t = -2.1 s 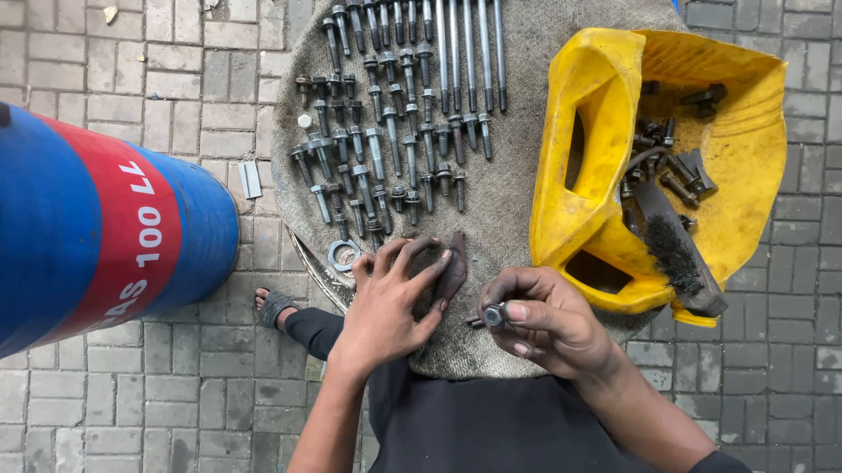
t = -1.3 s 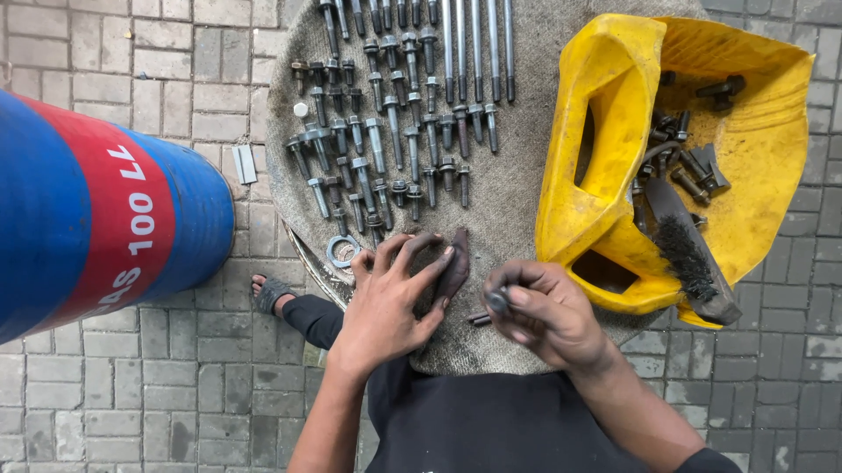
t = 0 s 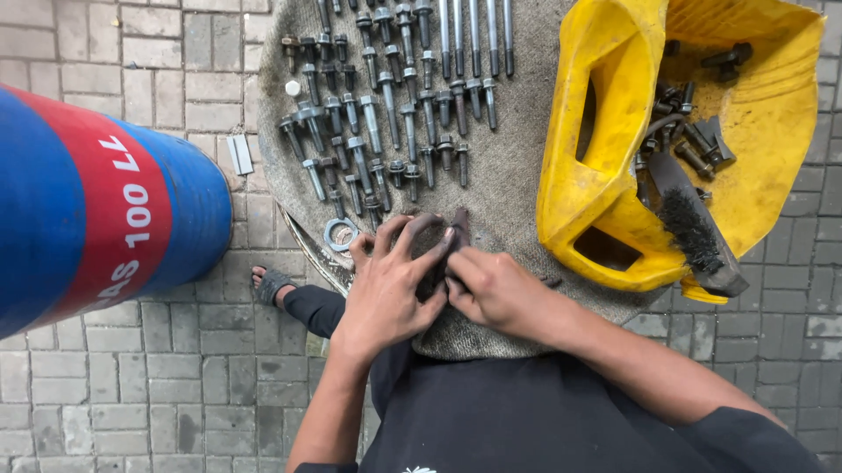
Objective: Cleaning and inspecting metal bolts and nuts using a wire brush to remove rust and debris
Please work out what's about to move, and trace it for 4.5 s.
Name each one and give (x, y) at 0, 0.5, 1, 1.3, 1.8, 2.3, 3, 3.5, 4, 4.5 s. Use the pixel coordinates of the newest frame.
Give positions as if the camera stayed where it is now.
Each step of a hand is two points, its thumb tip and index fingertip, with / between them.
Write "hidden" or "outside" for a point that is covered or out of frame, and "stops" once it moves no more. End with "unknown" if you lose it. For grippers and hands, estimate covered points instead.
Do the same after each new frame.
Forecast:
short dark hex bolt: hidden hidden hidden hidden hidden hidden (524, 278) (537, 285) (521, 271) (484, 264)
left hand: (440, 289)/(448, 242) (440, 290)/(451, 243) (441, 290)/(452, 242) (444, 289)/(454, 239) (439, 287)/(449, 239) (437, 286)/(446, 241) (443, 285)/(452, 236) (462, 322)/(461, 262) (526, 330)/(530, 274) (481, 286)/(491, 256)
right hand: (453, 282)/(451, 278) (454, 275)/(455, 271) (456, 278)/(458, 276) (460, 281)/(464, 278) (458, 272)/(462, 271) (459, 254)/(467, 255) (544, 270)/(525, 263) (558, 278)/(541, 273) (544, 267)/(533, 262) (504, 281)/(499, 265)

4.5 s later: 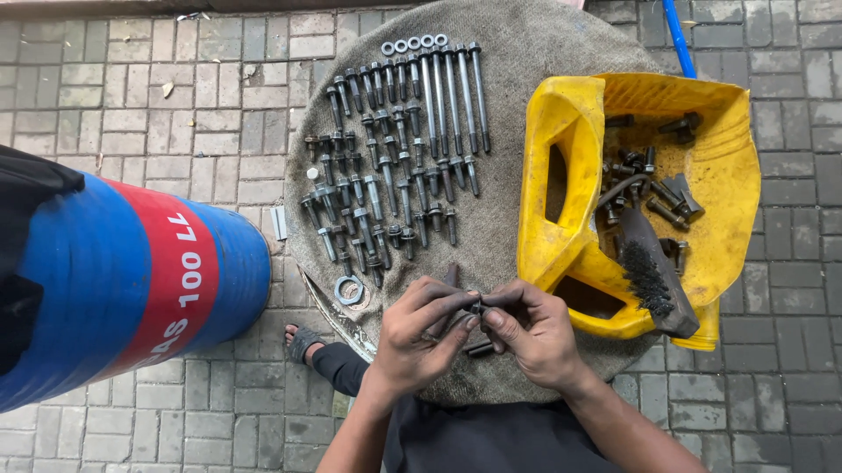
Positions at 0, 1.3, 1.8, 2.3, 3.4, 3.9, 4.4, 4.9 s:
short dark hex bolt: (476, 309) hidden hidden hidden hidden (464, 252) stops
wire brush: (654, 273) (654, 273) (761, 316) outside (799, 191) (706, 260) (706, 380) (628, 276)
hex bolt with washer: hidden hidden hidden hidden (748, 159) (617, 247) (576, 301) (539, 297)
left hand: (470, 323)/(474, 296) (486, 263)/(493, 246) (708, 217)/(728, 200) (662, 177)/(658, 185) (707, 197)/(726, 191) (592, 278)/(612, 267) (558, 321)/(576, 302) (522, 318)/(542, 294)
right hand: (491, 320)/(486, 307) (732, 399)/(767, 357) (757, 340)/(829, 320) outside outside outside/(716, 255) (778, 424)/(717, 391) (671, 268)/(647, 275)

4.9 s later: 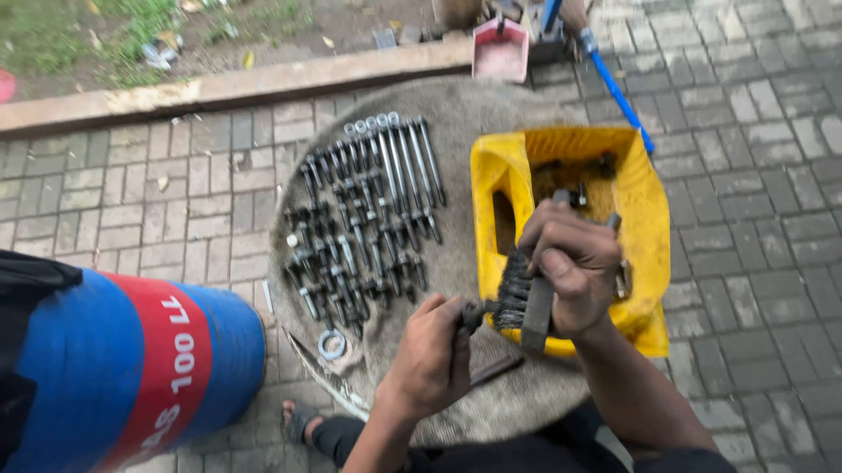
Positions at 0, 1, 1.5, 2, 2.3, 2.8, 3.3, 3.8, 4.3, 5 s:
wire brush: (533, 282) (523, 310) (537, 286) (553, 351) (545, 314) (522, 349) (499, 267) (541, 298) (541, 359) (521, 313)
hex bolt with washer: (476, 313) (479, 365) (483, 355) (480, 343) (458, 328) (466, 337) (464, 351) (477, 333) (489, 349) (478, 331)
left hand: (467, 332)/(476, 308) (467, 381)/(466, 389) (471, 362)/(483, 347) (469, 355)/(477, 342) (452, 341)/(472, 333) (460, 342)/(479, 360) (450, 379)/(453, 342) (463, 353)/(482, 337) (481, 357)/(493, 355) (472, 338)/(481, 341)
right hand: (543, 267)/(540, 278) (524, 312)/(518, 318) (531, 283)/(540, 285) (583, 381)/(565, 373) (558, 323)/(553, 315) (539, 369)/(527, 350) (508, 244)/(513, 255) (556, 284)/(553, 294) (561, 385)/(548, 380) (527, 308)/(530, 310)

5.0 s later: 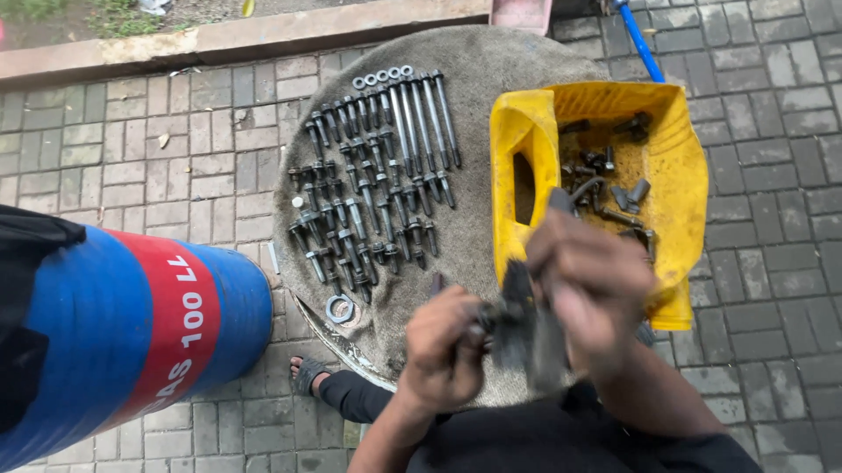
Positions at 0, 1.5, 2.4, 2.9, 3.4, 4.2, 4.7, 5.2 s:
wire brush: (539, 302) (529, 261) (565, 234) (583, 218) (554, 219) stops
hex bolt with washer: (489, 318) (489, 346) (417, 329) (382, 343) (390, 382) (432, 383) (428, 381) (423, 376)
left hand: (484, 325)/(492, 328) (478, 355)/(491, 359) (423, 334)/(431, 322) (389, 347)/(390, 331) (392, 388)/(396, 384) (424, 383)/(430, 409) (426, 382)/(434, 397) (419, 377)/(431, 389)
right hand: (547, 298)/(549, 300) (541, 249)/(549, 255) (554, 226)/(571, 236) (579, 190)/(598, 198) (418, 391)/(428, 378) (441, 381)/(426, 367) (437, 374)/(438, 373) (425, 353)/(423, 362)

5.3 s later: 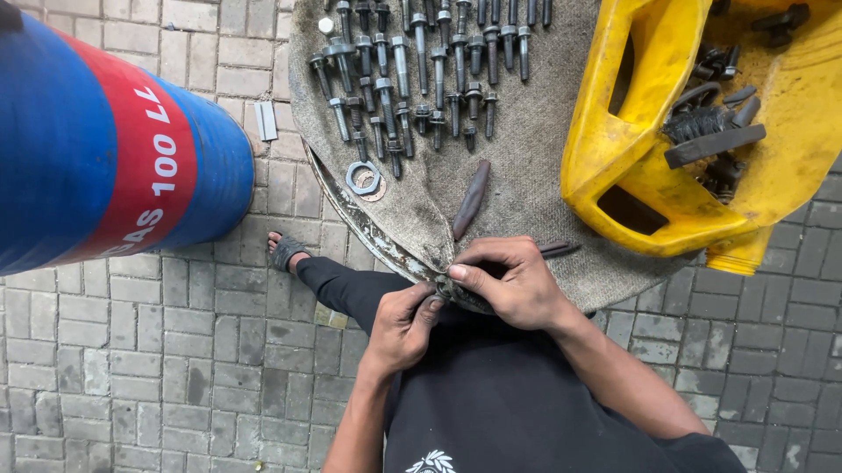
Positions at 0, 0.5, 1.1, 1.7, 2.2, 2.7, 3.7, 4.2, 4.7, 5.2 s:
hex bolt with washer: (441, 290) (438, 289) (436, 294) (438, 295) (438, 287) (443, 287) (429, 296) (449, 280) (442, 272) (431, 282)
left hand: (437, 294)/(446, 308) (432, 295)/(449, 313) (425, 296)/(441, 314) (429, 297)/(443, 317) (436, 293)/(438, 289) (433, 294)/(455, 300) (420, 303)/(447, 306) (438, 286)/(453, 296) (421, 287)/(447, 286) (414, 282)/(440, 289)
right hand: (453, 270)/(448, 278) (456, 265)/(447, 269) (465, 259)/(456, 264) (456, 291)/(450, 280) (464, 289)/(465, 287) (455, 293)/(454, 289) (465, 279)/(458, 277) (451, 297)/(440, 272) (443, 290)/(440, 263) (442, 292)/(438, 275)

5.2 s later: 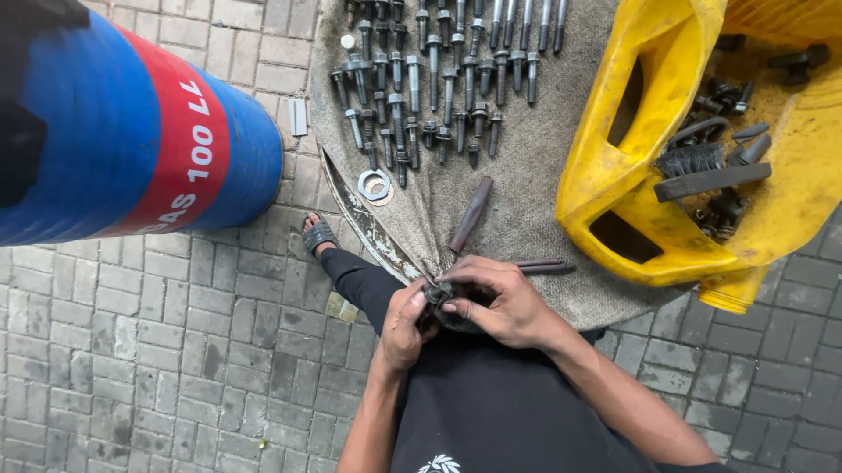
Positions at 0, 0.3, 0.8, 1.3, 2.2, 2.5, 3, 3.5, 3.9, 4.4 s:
hex bolt with washer: (435, 294) (434, 298) (436, 296) (447, 298) (446, 311) (446, 312) (443, 307) (443, 315) stops
left hand: (419, 293)/(444, 303) (422, 286)/(440, 319) (434, 290)/(428, 329) (437, 306)/(430, 330) (438, 306)/(414, 329) (431, 313)/(418, 327) (432, 316)/(413, 332) (428, 322)/(406, 333) stops
right hand: (444, 305)/(442, 289) (447, 299)/(442, 292) (442, 289)/(441, 284) (449, 286)/(443, 278) (445, 297)/(440, 293) (448, 297)/(443, 293) (448, 296)/(443, 294) (435, 297)/(432, 293) (445, 303)/(441, 302) (436, 299)/(431, 295)

